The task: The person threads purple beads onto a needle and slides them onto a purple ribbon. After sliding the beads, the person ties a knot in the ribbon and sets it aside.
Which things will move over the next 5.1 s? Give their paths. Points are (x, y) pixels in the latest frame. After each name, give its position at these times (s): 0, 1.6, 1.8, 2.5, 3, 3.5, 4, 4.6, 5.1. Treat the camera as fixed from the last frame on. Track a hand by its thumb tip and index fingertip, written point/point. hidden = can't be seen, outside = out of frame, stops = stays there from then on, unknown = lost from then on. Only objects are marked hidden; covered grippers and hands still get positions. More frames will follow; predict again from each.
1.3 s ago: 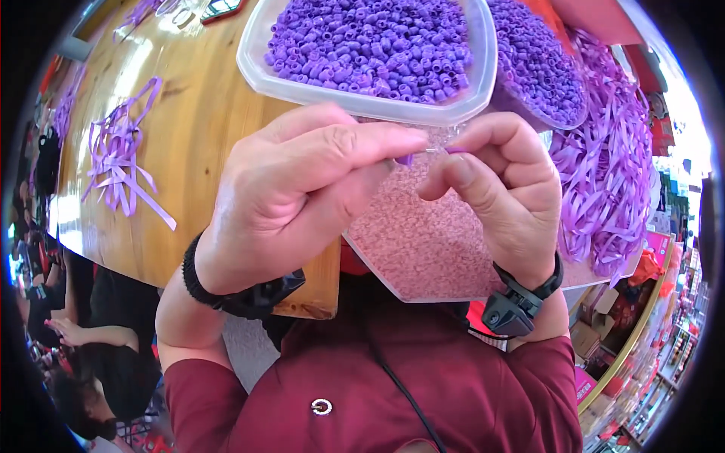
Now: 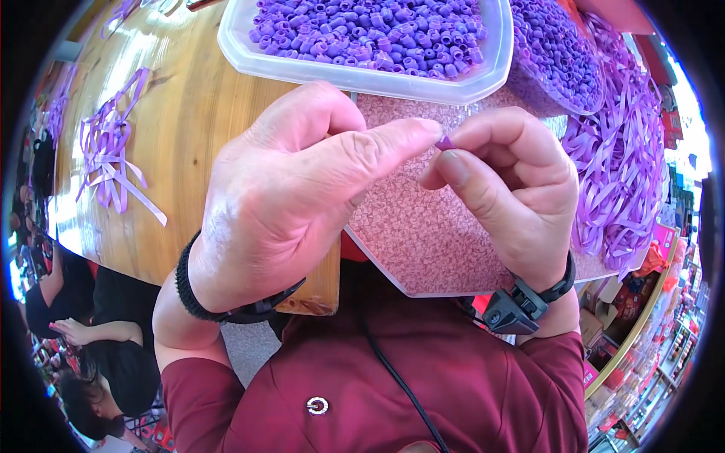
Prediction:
thin metal needle: hidden (399, 162) (401, 168) (374, 251) (271, 238) (437, 227) (421, 215) (410, 190) (402, 172)
purple ribbon: (445, 144) (452, 154) (471, 167) (548, 187) (477, 265) (600, 242) (550, 220) (497, 200) (490, 182)
purple barrel bead: hidden (438, 156) (439, 167) hidden hidden hidden (480, 211) (476, 190) (470, 172)
purple oval bead: hidden (414, 160) (415, 167) hidden hidden (494, 230) (453, 215) (457, 182) (431, 168)
left hand: (391, 180)/(423, 126) (378, 177)/(370, 158) (374, 177)/(359, 179) (357, 247)/(336, 265) (258, 251)/(257, 259) (399, 245)/(396, 241) (391, 225)/(386, 223) (367, 198)/(443, 159) (374, 186)/(405, 151)
right hand: (447, 167)/(450, 140) (453, 172)/(448, 153) (432, 206)/(437, 129) (399, 244)/(392, 223) (457, 192)/(415, 179) (527, 220)/(445, 210) (455, 234)/(425, 193) (442, 216)/(449, 142) (432, 198)/(448, 154)

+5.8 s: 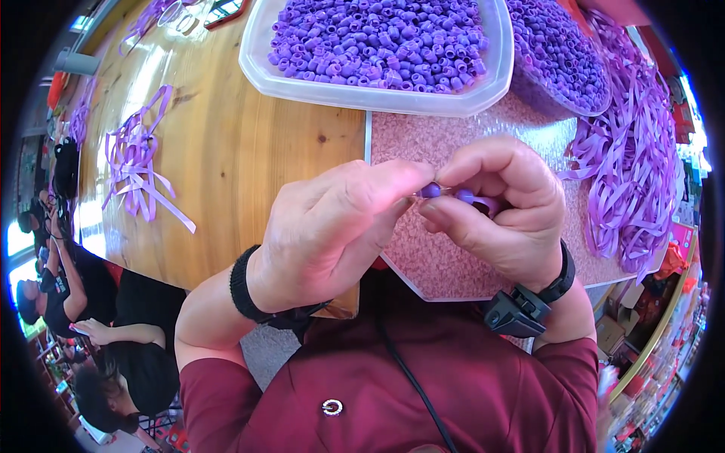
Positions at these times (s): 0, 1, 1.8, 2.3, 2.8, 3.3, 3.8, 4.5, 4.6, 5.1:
thin metal needle: (412, 197) (430, 179) (429, 181) (420, 183) (417, 179) (414, 175) (411, 171) (419, 179) stops
purple ribbon: (485, 204) hidden hidden (464, 177) (450, 174) (431, 181) (456, 174) (459, 151) (456, 158) (446, 175)
purple barrel bead: (464, 196) (451, 177) (443, 174) (436, 176) (428, 173) (411, 176) (395, 180) (404, 187) stops
purple oval bead: (431, 190) (413, 188) (412, 190) hidden hidden hidden (369, 180) (380, 186) (381, 187) (389, 192)
left hand: (396, 202)/(431, 168) (381, 192)/(405, 167) (381, 196)/(403, 171) (389, 196)/(420, 160) (389, 192)/(409, 158) (388, 197)/(414, 164) (378, 186)/(395, 159) (382, 198)/(404, 172) (382, 197)/(402, 171) (387, 204)/(405, 172)
right hand: (428, 214)/(445, 176) (468, 161)/(437, 158) (463, 162)/(442, 152) (443, 188)/(443, 140) (439, 193)/(441, 145) (440, 195)/(438, 173) (471, 175)/(463, 165) (459, 167)/(447, 143) (458, 168)/(449, 148) (449, 186)/(443, 170)

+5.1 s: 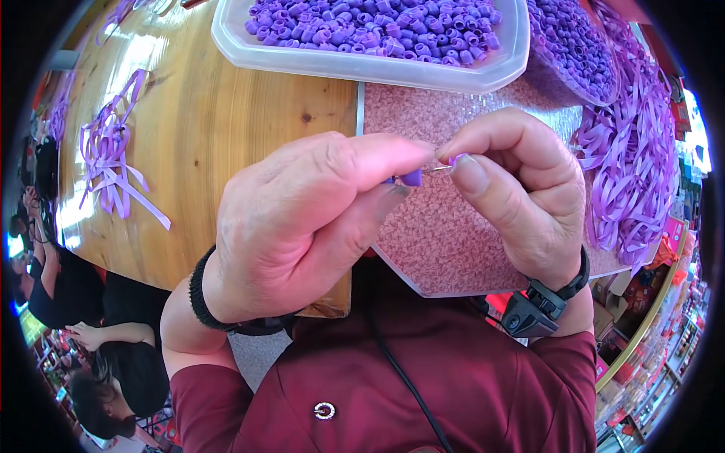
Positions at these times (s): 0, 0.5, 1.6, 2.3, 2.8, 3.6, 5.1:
thin metal needle: (431, 170) hidden hidden (355, 182) (379, 179) (369, 255) (492, 340)
purple ribbon: (458, 161) (449, 163) (487, 176) (425, 171) (464, 193) (565, 196) (609, 224)
purple barrel bead: (411, 177) (411, 181) hidden (397, 171) (419, 178) hidden (529, 325)
purple oval bead: (389, 180) hidden hidden (376, 174) (396, 179) hidden (506, 335)
left hand: (386, 195)/(409, 156) (385, 195)/(414, 152) (390, 198)/(423, 159) (365, 189)/(388, 136) (373, 191)/(356, 191) (357, 250)/(337, 259) (493, 350)/(459, 362)
right hand: (462, 175)/(453, 155) (448, 176)/(448, 156) (445, 180)/(446, 164) (430, 179)/(443, 173) (431, 190)/(436, 170) (397, 251)/(390, 236) (514, 342)/(532, 318)

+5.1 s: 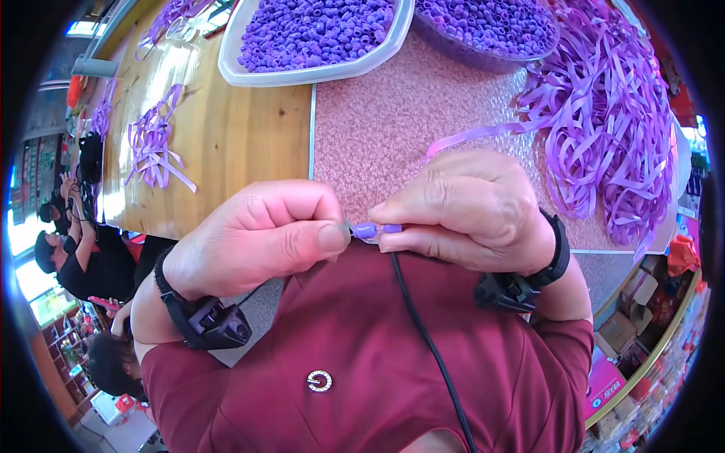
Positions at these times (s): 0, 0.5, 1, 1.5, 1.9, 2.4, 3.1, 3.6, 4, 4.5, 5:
thin metal needle: (349, 231) (345, 255) (312, 275) (250, 214) (266, 211) (245, 209) (218, 195) (213, 230) (253, 231) hidden hidden
purple ribbon: (470, 136) (444, 166) (415, 180) (353, 196) (356, 193) (319, 168) (376, 158) (250, 196) (266, 207) (305, 197) hidden
purple barrel bead: (392, 229) (360, 257) (330, 274) (421, 196) (400, 180) (310, 170) hidden hidden hidden hidden hidden
purple oval bead: (365, 231) (337, 256) (301, 277) (240, 217) (256, 213) (254, 205) (214, 201) (223, 223) (246, 233) (261, 215) (258, 200)
left hand: (340, 232)/(329, 250) (315, 263)/(305, 263) (279, 280)/(273, 284) (224, 221)/(228, 232) (239, 219)/(242, 228) (239, 212)/(242, 222) (204, 214)/(218, 194) (212, 235)/(227, 209) (236, 245)/(250, 209) (253, 228)/(264, 200) (259, 216)/(256, 203)
right hand: (390, 251)/(383, 216) (354, 269)/(351, 251) (331, 283)/(321, 261) (400, 211)/(404, 189) (399, 212)/(398, 163) (313, 201)/(288, 142) (280, 166)/(284, 160) (251, 197)/(252, 180) (275, 210)/(263, 189) (306, 202)/(297, 188) (299, 186)/(301, 183)

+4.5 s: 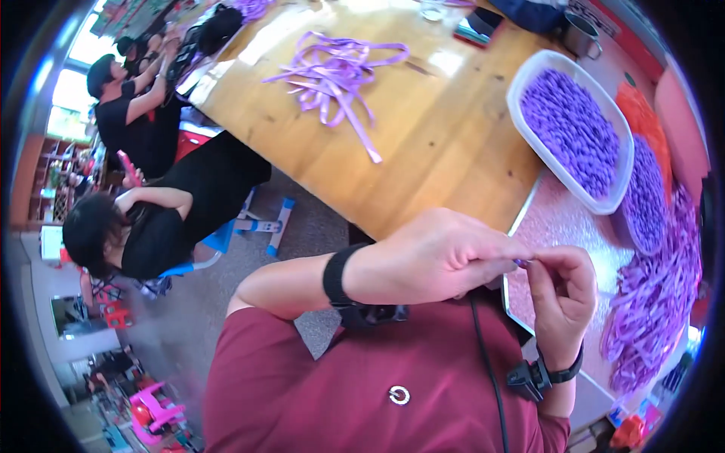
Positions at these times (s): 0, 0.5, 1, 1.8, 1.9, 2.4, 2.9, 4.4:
thin metal needle: hidden hidden hidden (528, 277) (528, 272) hidden hidden (484, 298)
purple ribbon: (528, 263) hidden hidden (535, 275) (536, 272) (537, 271) (519, 275) (586, 290)
purple oval bead: (520, 263) (515, 246) (514, 253) (519, 275) (517, 273) (517, 270) (517, 267) hidden
left hand: (507, 267)/(527, 253) (500, 256)/(509, 245) (501, 259)/(504, 249) (510, 279)/(529, 258) (507, 273)/(526, 260) (494, 270)/(515, 256) (508, 269)/(527, 255) (467, 301)/(458, 289)
right hand: (529, 268)/(538, 257) (525, 251)/(522, 247) (522, 264)/(523, 262) (539, 285)/(546, 270) (538, 284)/(545, 269) (530, 285)/(539, 272) (521, 285)/(529, 279) (496, 308)/(495, 302)

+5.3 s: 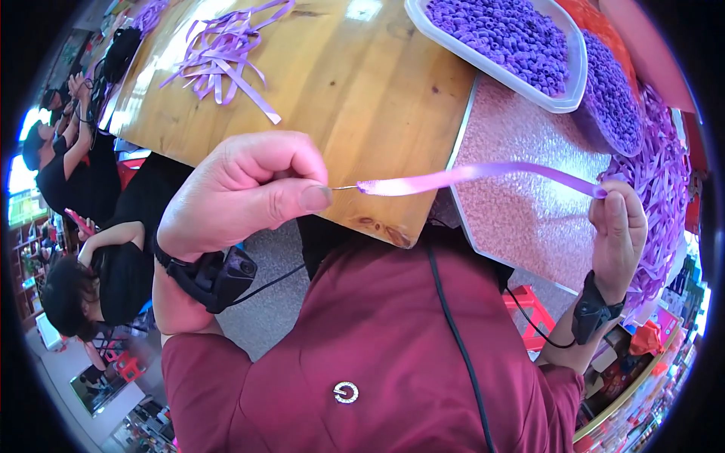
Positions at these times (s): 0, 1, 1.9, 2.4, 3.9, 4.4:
thin metal needle: (341, 188) (387, 212) (393, 175) hidden hidden (543, 73)
purple ribbon: (487, 170) (394, 224) (412, 195) (424, 138) (238, 8) hidden
purple barrel bead: (602, 193) hidden (467, 210) (374, 118) hidden hidden
purple oval bead: (596, 191) hidden (450, 205) (353, 113) hidden hidden
left hand: (320, 195)/(312, 203) (367, 223)/(355, 219) (400, 201)/(395, 168) (309, 102)/(302, 128) (338, 26)/(345, 21) (521, 64)/(528, 62)
right hand: (615, 196)/(600, 189) (422, 223)/(414, 217) (430, 233)/(421, 200) (519, 162)/(511, 131) (581, 87)/(582, 79) (581, 89)/(581, 80)

